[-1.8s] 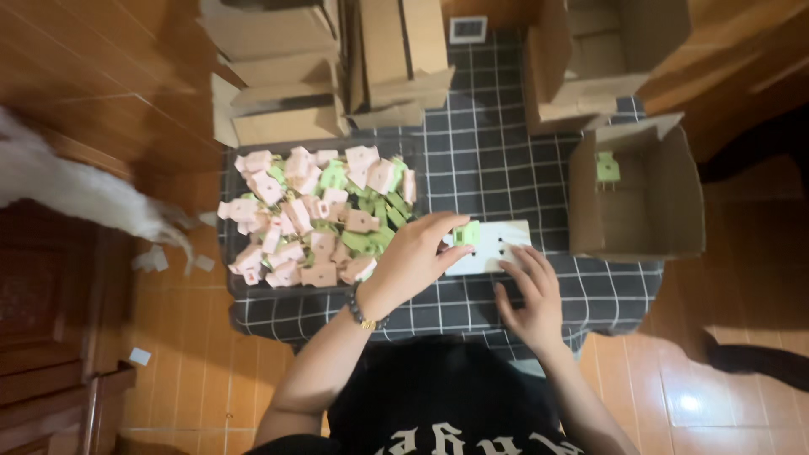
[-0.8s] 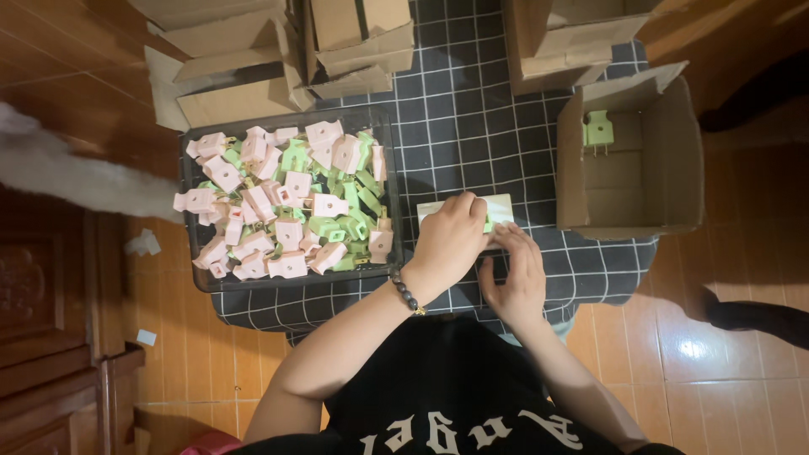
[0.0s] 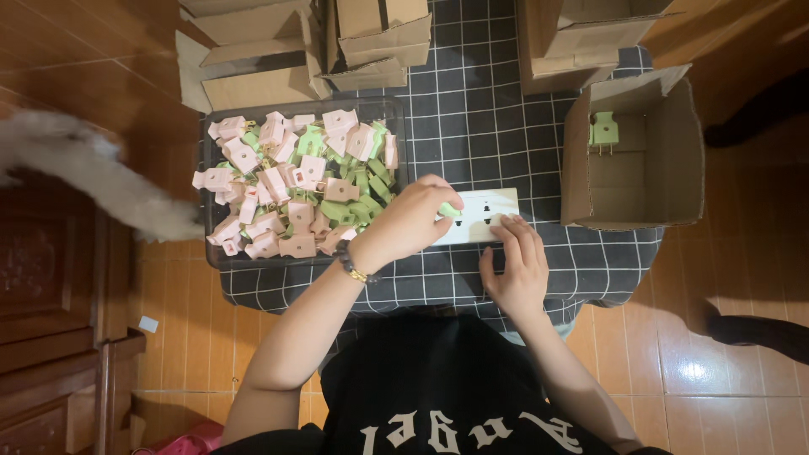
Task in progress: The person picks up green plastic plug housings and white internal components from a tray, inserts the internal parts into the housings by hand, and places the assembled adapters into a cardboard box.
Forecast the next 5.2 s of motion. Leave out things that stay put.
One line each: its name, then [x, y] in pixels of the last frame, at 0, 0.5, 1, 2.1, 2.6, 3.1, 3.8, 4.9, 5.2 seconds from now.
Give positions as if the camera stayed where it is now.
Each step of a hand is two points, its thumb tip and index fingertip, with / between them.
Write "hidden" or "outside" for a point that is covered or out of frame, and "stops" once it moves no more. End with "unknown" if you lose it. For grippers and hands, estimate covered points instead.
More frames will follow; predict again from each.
green two-pin plug: [449, 211] [455, 213] [461, 214] [466, 263] [618, 114] hidden hidden hidden hidden
left hand: [440, 221]/[457, 209] [461, 213]/[466, 203] [461, 227]/[459, 197] [459, 295]/[467, 243] [465, 270]/[472, 240] [466, 263]/[474, 249] stops
right hand: [490, 248]/[492, 229] [489, 244]/[491, 225] [487, 245]/[481, 221] [462, 288]/[465, 257] [615, 125]/[630, 103] [633, 127]/[635, 129] [631, 145]/[642, 130] [640, 116]/[642, 121] [636, 115]/[637, 121]

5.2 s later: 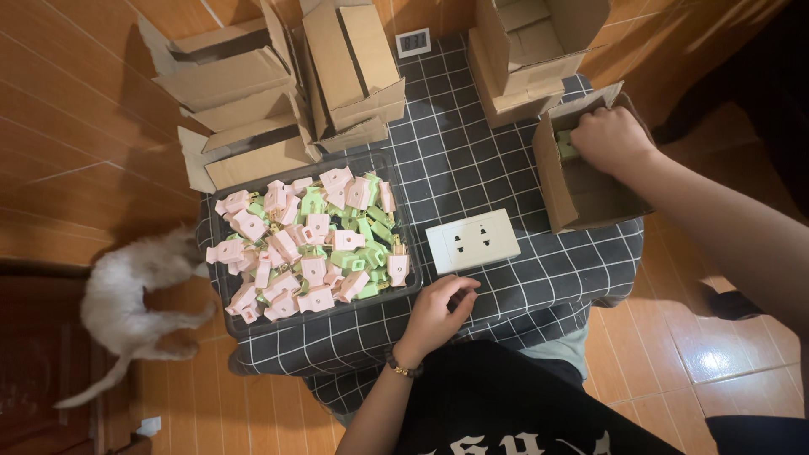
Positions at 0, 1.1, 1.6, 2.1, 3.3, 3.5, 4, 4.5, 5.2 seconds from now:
green two-pin plug: [372, 187] hidden [362, 190] [456, 228] [446, 213] [441, 218] [434, 213] [421, 224] [430, 219]
left hand: [473, 293]/[478, 284] [367, 207]/[372, 186] [359, 209]/[346, 170] [428, 265]/[416, 236] [405, 234]/[383, 193] [400, 224]/[385, 192] [392, 217]/[380, 186] [406, 246]/[387, 217] [388, 240]/[359, 198]
right hand: [589, 136]/[592, 141] [500, 347]/[499, 328] [468, 292]/[464, 269] [468, 276]/[453, 201] [464, 228]/[452, 181] [450, 233]/[446, 180] [435, 243]/[438, 182] [407, 222]/[398, 178] [437, 234]/[426, 181]

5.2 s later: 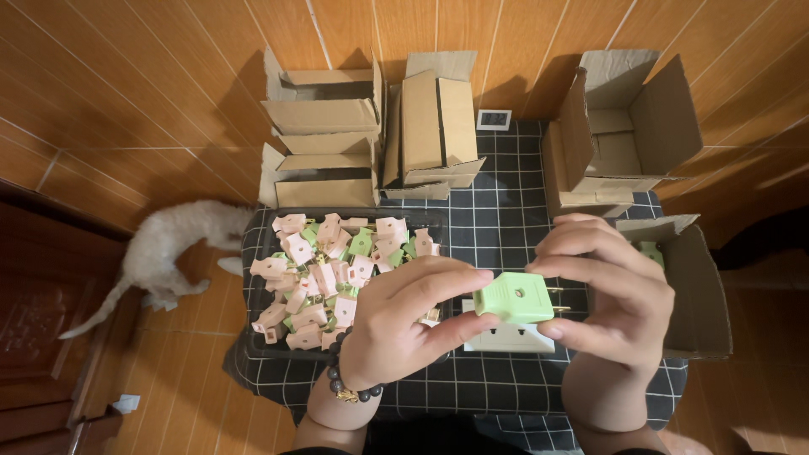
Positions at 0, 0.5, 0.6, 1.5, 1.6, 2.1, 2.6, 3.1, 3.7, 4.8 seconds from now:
green two-pin plug: [514, 298] [513, 300] [512, 302] [510, 279] [510, 275] [517, 292] [513, 298] [513, 282] [516, 302] [520, 269]
left hand: [494, 320]/[482, 275] [498, 329]/[495, 296] [499, 329]/[497, 298] [481, 286]/[480, 255] [478, 289]/[476, 258] [492, 331]/[476, 276] [488, 298]/[484, 263] [485, 297]/[477, 257] [493, 344]/[478, 294] [488, 279]/[489, 252]
right hand: [538, 326]/[536, 269] [543, 291]/[502, 272] [547, 292]/[501, 273] [535, 310]/[551, 265] [534, 303]/[549, 255] [557, 311]/[541, 268] [528, 335]/[544, 293] [529, 313]/[556, 261] [548, 319]/[525, 285] [543, 297]/[549, 254]

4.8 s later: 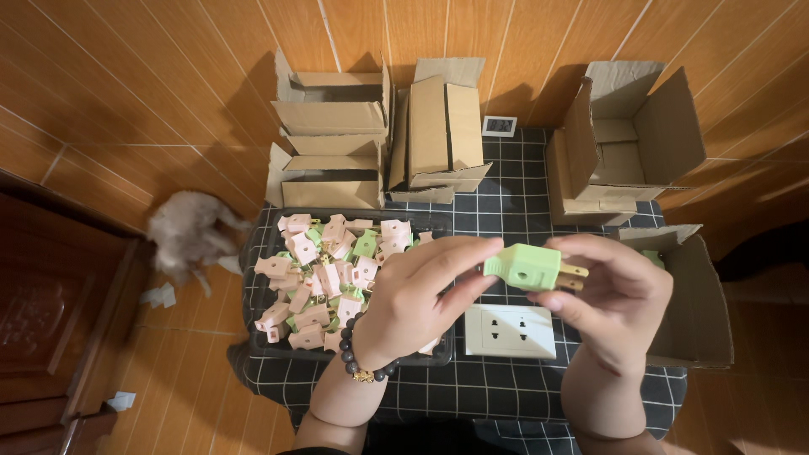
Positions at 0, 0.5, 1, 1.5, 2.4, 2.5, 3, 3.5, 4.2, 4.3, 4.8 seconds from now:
green two-pin plug: [523, 267] [517, 274] [522, 286] [529, 291] [532, 297] [532, 300] [535, 284] [530, 289] [525, 283] [520, 285] [501, 290]
left hand: [492, 276]/[494, 249] [487, 274]/[494, 237] [498, 278]/[509, 246] [508, 294]/[517, 258] [509, 337]/[500, 286] [509, 338]/[500, 288] [510, 311]/[508, 275] [498, 292]/[504, 274] [506, 305]/[499, 269] [507, 310]/[495, 275] [516, 320]/[519, 287]
right hand: [545, 294]/[552, 253] [530, 312]/[553, 256] [517, 327]/[545, 275] [521, 332]/[565, 273] [559, 330]/[551, 268] [558, 328]/[549, 271] [547, 310]/[556, 258] [531, 318]/[568, 275] [539, 306]/[559, 264] [533, 302]/[544, 256] [521, 285]/[489, 244]

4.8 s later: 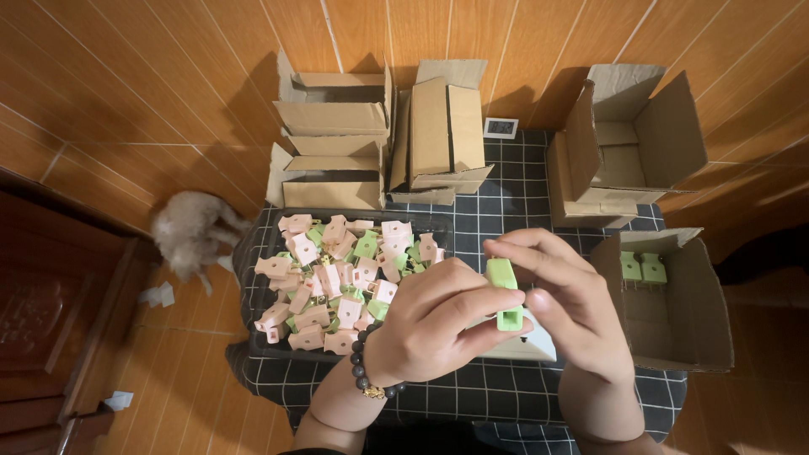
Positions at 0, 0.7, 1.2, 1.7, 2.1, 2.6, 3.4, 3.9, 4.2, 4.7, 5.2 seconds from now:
green two-pin plug: [504, 293] [538, 294] [533, 280] [526, 292] [511, 307] [514, 334] [541, 327] [543, 324] [523, 325] [518, 328] [514, 330]
left hand: [520, 324]/[523, 291] [524, 317]/[509, 260] [503, 295]/[516, 282] [510, 303]/[499, 289] [513, 333]/[525, 289] [512, 345]/[518, 314] [547, 338]/[533, 313] [544, 344]/[528, 322] [526, 326]/[535, 320] [501, 335]/[524, 322] [517, 344]/[509, 318]
right hand: [524, 289]/[492, 247] [574, 294]/[508, 269] [563, 284]/[548, 248] [528, 283]/[527, 253] [516, 337]/[517, 291] [511, 402]/[514, 378] [516, 354]/[552, 315] [515, 354]/[550, 315] [516, 355]/[554, 318] [516, 353]/[552, 317] [512, 352]/[548, 316]

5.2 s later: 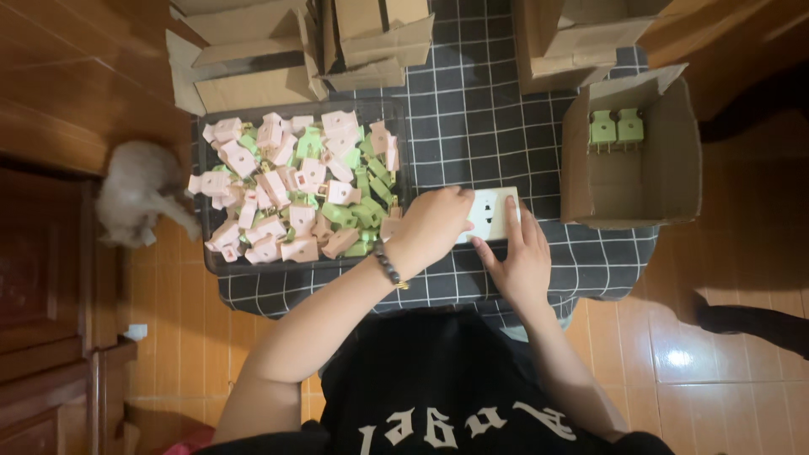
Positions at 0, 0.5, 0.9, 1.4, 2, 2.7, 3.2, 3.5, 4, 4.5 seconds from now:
green two-pin plug: [467, 217] [467, 220] [468, 211] [486, 259] [618, 134] [611, 132] stops
left hand: [475, 232]/[468, 208] [472, 233]/[455, 205] [475, 239]/[463, 213] [484, 284]/[492, 246] [482, 287]/[493, 251] [475, 279]/[482, 259] [405, 256]/[413, 239] [354, 206]/[359, 183] [391, 185]/[369, 152] [374, 192]/[352, 150]
right hand: [473, 242]/[508, 200] [465, 253]/[473, 217] [471, 252]/[477, 217] [485, 286]/[490, 255] [611, 150]/[633, 128] [589, 129]/[592, 124] [639, 144]/[632, 125] [587, 272]/[576, 238] [504, 315]/[495, 287] [490, 292]/[479, 263]

